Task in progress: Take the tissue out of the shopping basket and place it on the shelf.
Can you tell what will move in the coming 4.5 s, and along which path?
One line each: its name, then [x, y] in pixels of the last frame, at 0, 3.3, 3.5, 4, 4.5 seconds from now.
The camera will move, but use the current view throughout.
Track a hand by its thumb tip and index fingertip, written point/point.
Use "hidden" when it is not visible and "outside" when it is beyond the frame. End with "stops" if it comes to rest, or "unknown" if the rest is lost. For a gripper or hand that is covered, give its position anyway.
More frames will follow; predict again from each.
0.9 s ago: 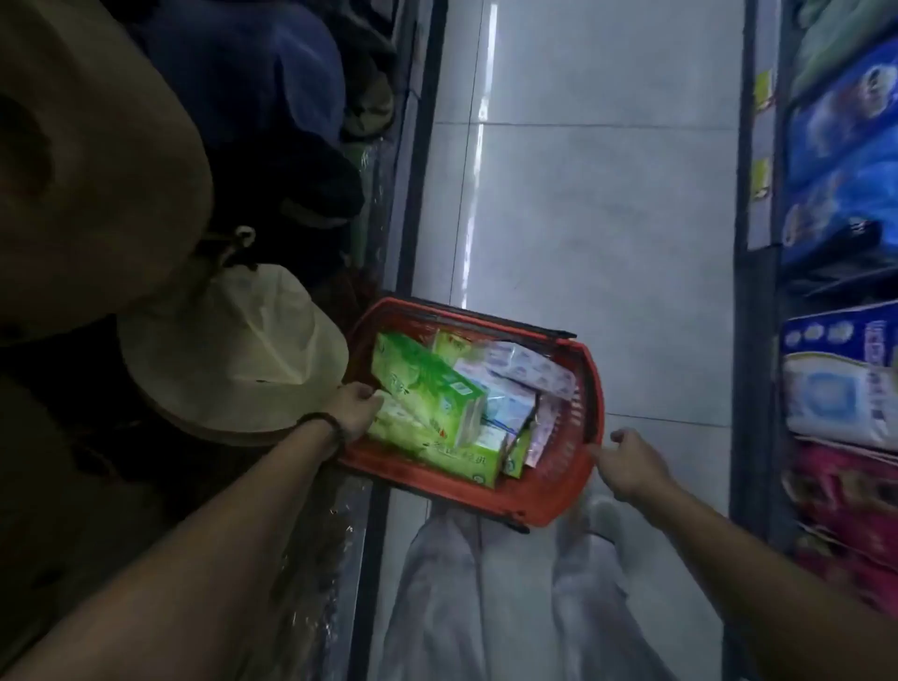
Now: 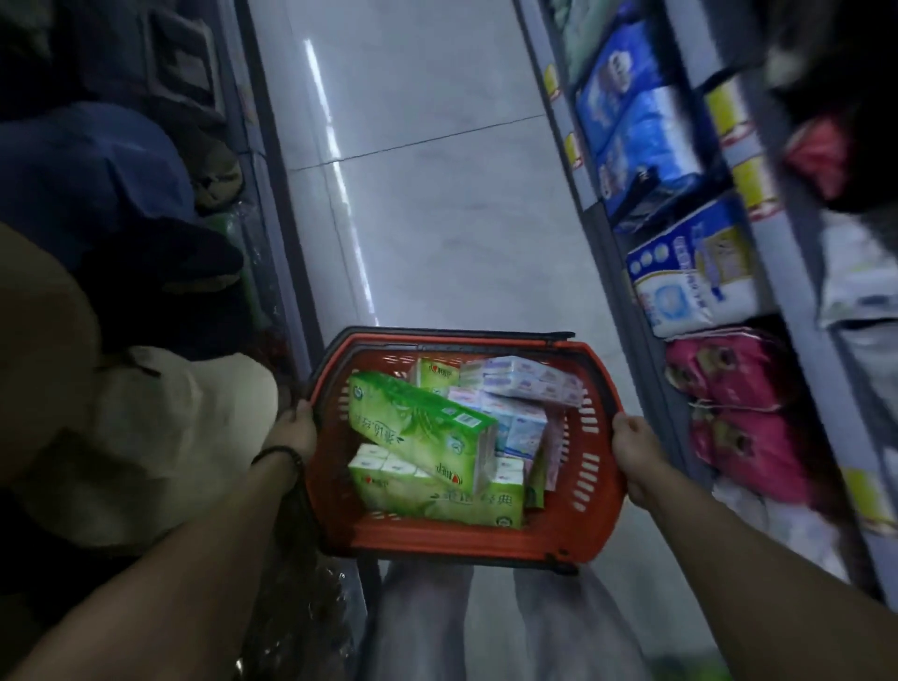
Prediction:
red shopping basket: [463, 447] outside outside outside outside
long green tissue pack: [421, 428] [421, 428] [421, 428] outside outside
left hand: [299, 396]/[295, 411] outside outside outside outside
right hand: [620, 410]/[606, 428] outside outside outside outside

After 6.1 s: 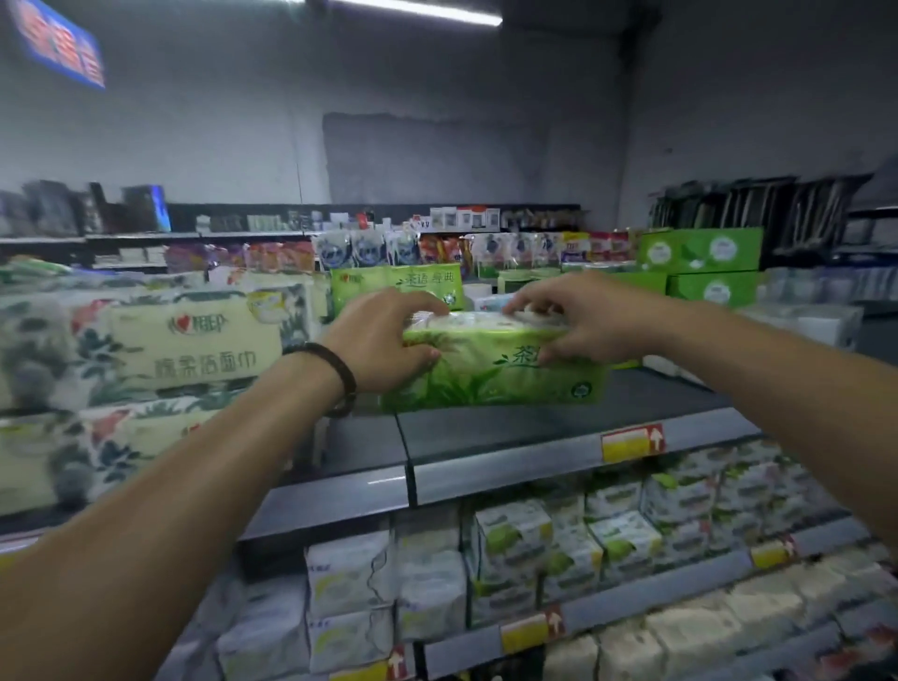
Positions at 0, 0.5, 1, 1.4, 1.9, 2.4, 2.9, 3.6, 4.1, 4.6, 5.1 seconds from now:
long green tissue pack: [491, 365] [418, 334] [394, 344] [397, 344] [397, 344] [392, 332] stops
long green tissue pack: outside outside outside outside outside outside outside outside outside outside [637, 476]
left hand: [441, 350]/[447, 308] [415, 346]/[387, 307] [417, 373]/[395, 339] [426, 381]/[408, 356] [454, 382]/[438, 373] [657, 495]/[644, 497] outside outside outside outside [619, 446]/[591, 426]
right hand: [534, 365]/[501, 311] [439, 322]/[422, 299] [444, 327]/[410, 314] [446, 330]/[426, 315] [465, 330]/[458, 318] [669, 457]/[668, 459] outside outside outside outside [708, 471]/[647, 411]

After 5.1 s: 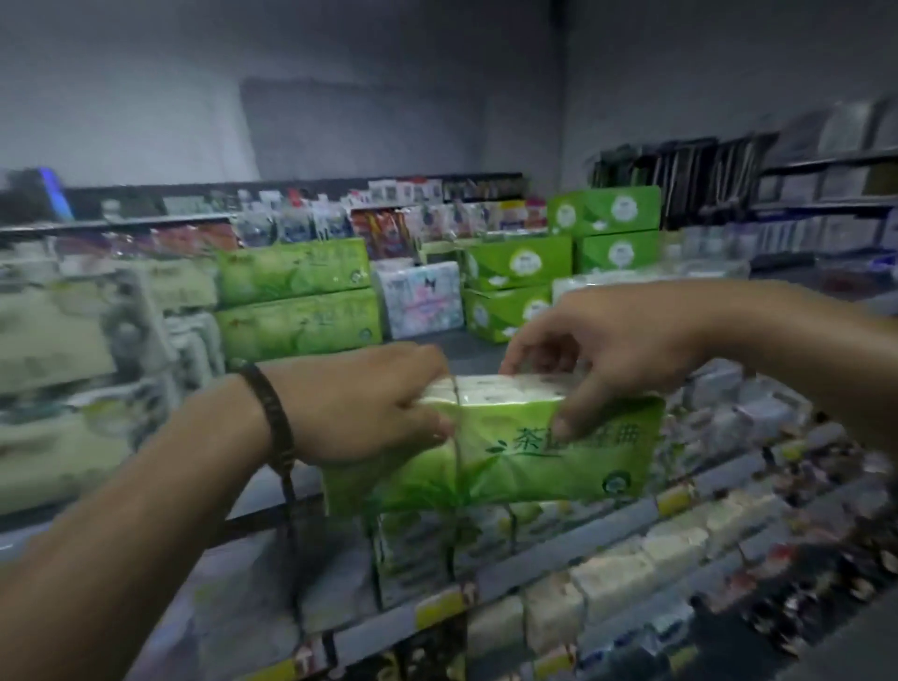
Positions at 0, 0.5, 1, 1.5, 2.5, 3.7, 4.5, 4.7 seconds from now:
long green tissue pack: [491, 449] [332, 319] [308, 334] [308, 339] hidden hidden hidden [298, 341]
left hand: [463, 421]/[443, 403] [283, 303]/[288, 285] [298, 341]/[291, 299] [312, 356]/[304, 311] outside outside outside [597, 648]/outside
right hand: [547, 438]/[502, 381] [346, 300]/[331, 276] [331, 312]/[316, 298] [333, 318]/[325, 302] [638, 623]/[653, 644] outside outside outside

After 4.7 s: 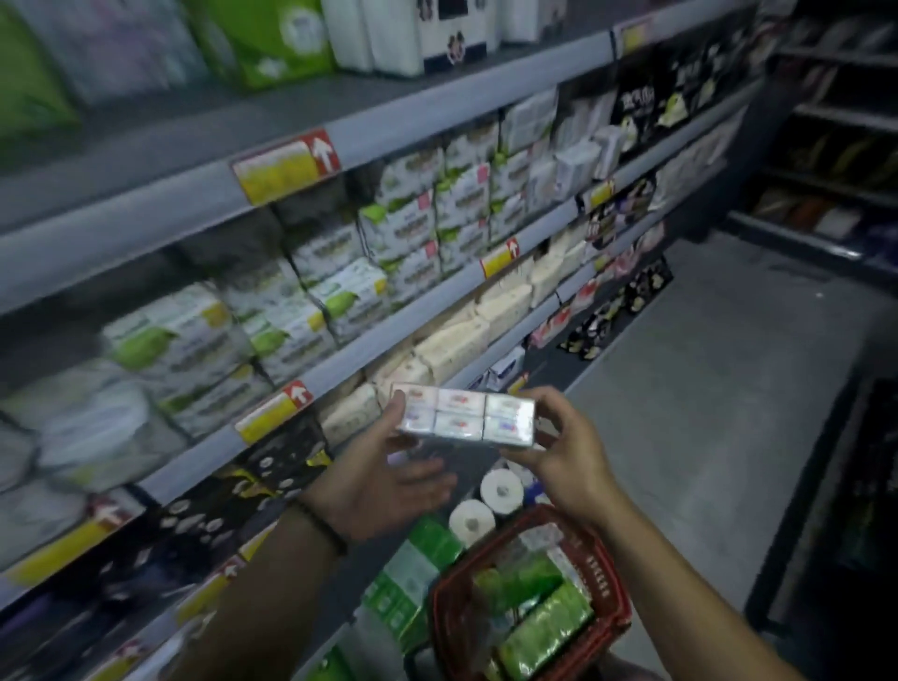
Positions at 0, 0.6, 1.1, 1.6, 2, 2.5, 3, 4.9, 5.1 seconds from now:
blue and pink cartoon tissue pack: [463, 417] [441, 381] [428, 259] outside outside outside outside hidden hidden
long green tissue pack: [544, 629] hidden hidden hidden hidden hidden hidden [546, 608] [553, 614]
left hand: [410, 403]/[438, 430] [419, 397]/[423, 373] [385, 322]/[348, 268] outside outside outside [74, 51]/outside [531, 624]/[525, 625] [546, 637]/[538, 618]
right hand: [497, 444]/[508, 410] [469, 408]/[520, 314] [460, 264]/[475, 244] [270, 18]/outside outside outside outside [547, 638]/[549, 638] [548, 623]/[555, 624]

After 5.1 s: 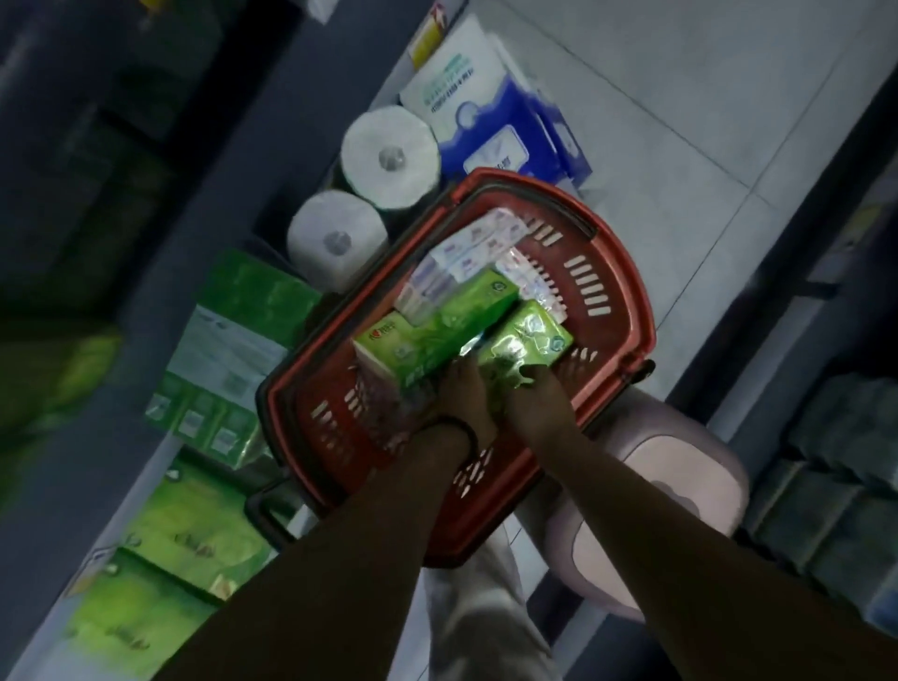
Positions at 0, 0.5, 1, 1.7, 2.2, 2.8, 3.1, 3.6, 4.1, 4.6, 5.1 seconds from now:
long green tissue pack: [508, 362] [517, 358] [435, 353] hidden hidden hidden hidden hidden hidden hidden hidden
blue and pink cartoon tissue pack: [460, 261] [460, 261] [460, 261] [460, 261] [460, 261] [460, 261] [460, 261] [460, 261] [460, 261] [460, 261] [482, 242]
left hand: [496, 392]/[481, 359] [490, 384]/[465, 361] [428, 402]/[371, 313] unknown
right hand: [500, 388]/[512, 379] [517, 390]/[528, 372] [531, 398]/[513, 203] unknown

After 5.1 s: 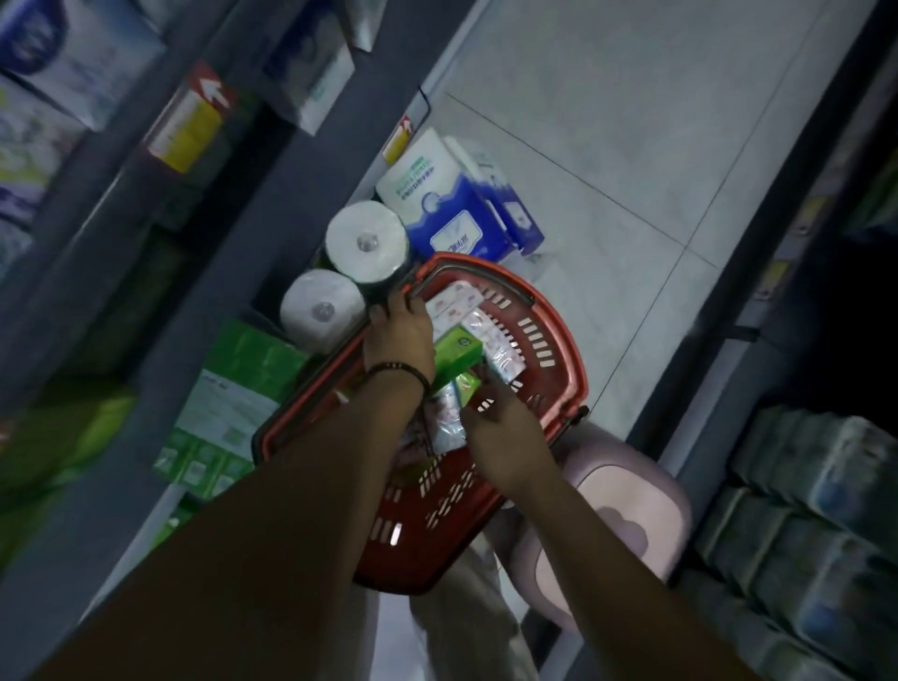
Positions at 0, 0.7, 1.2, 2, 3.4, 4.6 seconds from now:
blue and pink cartoon tissue pack: [441, 312] [327, 358] hidden hidden hidden hidden
left hand: [430, 350]/[411, 306] [192, 385]/[218, 381] unknown
right hand: [461, 406]/[464, 395] [418, 423]/[469, 395] unknown

